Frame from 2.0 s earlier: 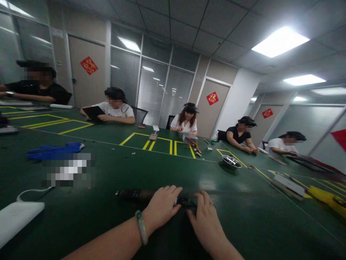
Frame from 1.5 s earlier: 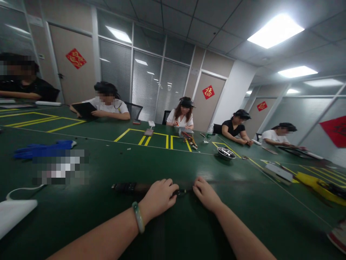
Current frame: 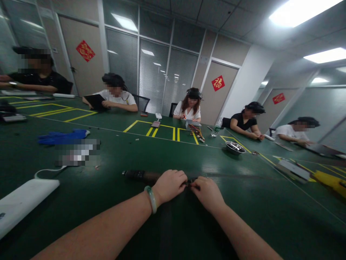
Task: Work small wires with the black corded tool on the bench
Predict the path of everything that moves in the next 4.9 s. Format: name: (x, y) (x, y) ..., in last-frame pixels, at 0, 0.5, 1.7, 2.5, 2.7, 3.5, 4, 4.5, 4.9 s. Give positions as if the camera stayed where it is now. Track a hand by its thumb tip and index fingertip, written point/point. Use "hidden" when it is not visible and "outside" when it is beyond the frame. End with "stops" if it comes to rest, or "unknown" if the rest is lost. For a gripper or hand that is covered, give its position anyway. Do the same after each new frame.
black corded electric screwdriver: (157, 178) (158, 177) (156, 176) (155, 177) (156, 177) (195, 176) (288, 201) stops
left hand: (185, 186)/(185, 184) (186, 185)/(185, 184) (185, 185)/(185, 184) (185, 185)/(185, 184) (185, 185)/(185, 184) (185, 188)/(189, 182) (186, 190)/(188, 177) (185, 190)/(188, 177) (179, 196)/(188, 179)
right hand: (194, 188)/(193, 189) (192, 187)/(192, 188) (192, 187)/(193, 188) (192, 184)/(193, 184) (191, 183)/(192, 184) (227, 182)/(228, 183) unknown

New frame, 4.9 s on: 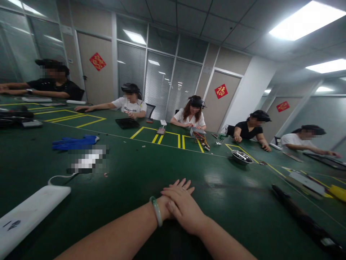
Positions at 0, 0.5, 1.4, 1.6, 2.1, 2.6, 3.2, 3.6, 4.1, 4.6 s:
black corded electric screwdriver: (300, 215) (300, 215) (295, 210) (269, 196) (168, 186) (165, 187) (165, 190) stops
left hand: (187, 209)/(196, 191) (193, 207)/(196, 190) (195, 204)/(197, 188) (197, 203)/(198, 182) (199, 194)/(203, 176) (193, 195)/(194, 187) (190, 201)/(191, 198) stops
right hand: (168, 206)/(162, 194) (192, 192)/(188, 184) (303, 215)/(313, 218) (281, 205)/(284, 201) (182, 189)/(180, 178) (207, 209)/(209, 205) (214, 193)/(213, 195) (215, 185)/(214, 185) (209, 205)/(206, 205) (205, 195)/(202, 195)

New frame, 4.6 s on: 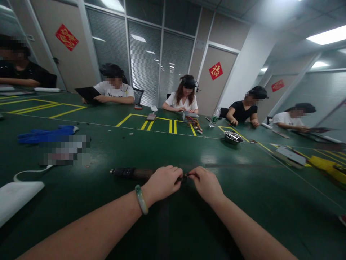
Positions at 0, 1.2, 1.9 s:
right hand: (194, 175)/(191, 176) (187, 181)/(187, 181) (186, 180)/(184, 178)

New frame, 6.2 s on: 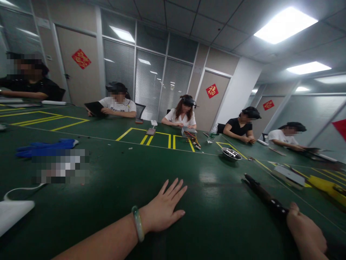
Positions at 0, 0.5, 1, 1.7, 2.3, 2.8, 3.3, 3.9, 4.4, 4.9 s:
black corded electric screwdriver: (265, 196) (237, 193) (149, 196) (150, 197) (144, 197) stops
left hand: (185, 213)/(188, 188) (185, 212)/(190, 187) (180, 208)/(185, 178) (183, 203)/(184, 195) (180, 203)/(178, 196) (180, 199)/(181, 196) (181, 200)/(181, 198) (181, 200)/(181, 199) stops
right hand: (292, 204)/(293, 214) (259, 196)/(255, 198) (177, 182)/(170, 185) (211, 225)/(204, 220) (196, 196)/(194, 197) (194, 199)/(192, 198) (190, 201)/(190, 202) (190, 200)/(187, 199) (194, 203)/(190, 200) (192, 202)/(189, 203)

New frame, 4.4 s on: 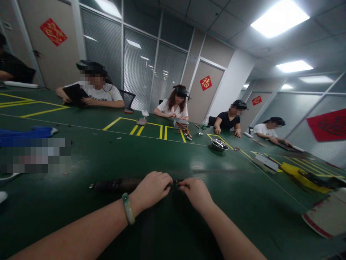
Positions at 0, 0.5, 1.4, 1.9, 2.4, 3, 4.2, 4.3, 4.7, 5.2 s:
black corded electric screwdriver: (133, 185) (132, 185) (130, 188) (133, 186) (131, 186) (129, 186) (252, 185) (257, 186) (257, 187) (258, 189)
left hand: (170, 187)/(170, 186) (170, 187)/(170, 186) (171, 186)/(170, 186) (170, 186)/(171, 185) (170, 186)/(169, 185) (169, 185)/(170, 185) (173, 195)/(176, 179) (172, 194)/(174, 178) unknown
right hand: (182, 187)/(178, 185) (180, 187)/(177, 188) (179, 187)/(177, 187) (177, 186)/(175, 187) (176, 186)/(175, 185) (176, 181)/(172, 182) (281, 213)/(276, 212) (285, 216)/(280, 213) (279, 209)/(276, 207) (141, 213)/(139, 187)

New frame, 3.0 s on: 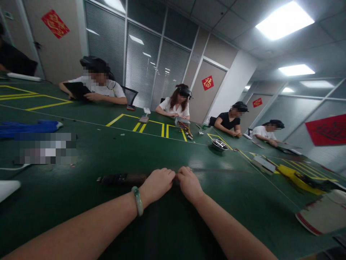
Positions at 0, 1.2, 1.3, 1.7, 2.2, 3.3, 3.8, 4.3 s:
black corded electric screwdriver: (138, 179) (250, 185) (255, 186) (255, 186) (257, 187) (251, 180) (250, 181) (195, 170)
left hand: (172, 181)/(173, 181) (176, 190)/(178, 175) (175, 190)/(177, 175) unknown
right hand: (178, 178)/(175, 179) (276, 211)/(272, 210) (280, 215)/(275, 212) (275, 208)/(272, 206) (147, 205)/(145, 181) (256, 187)/(270, 192) (258, 188)/(265, 190) (205, 179)/(204, 171)

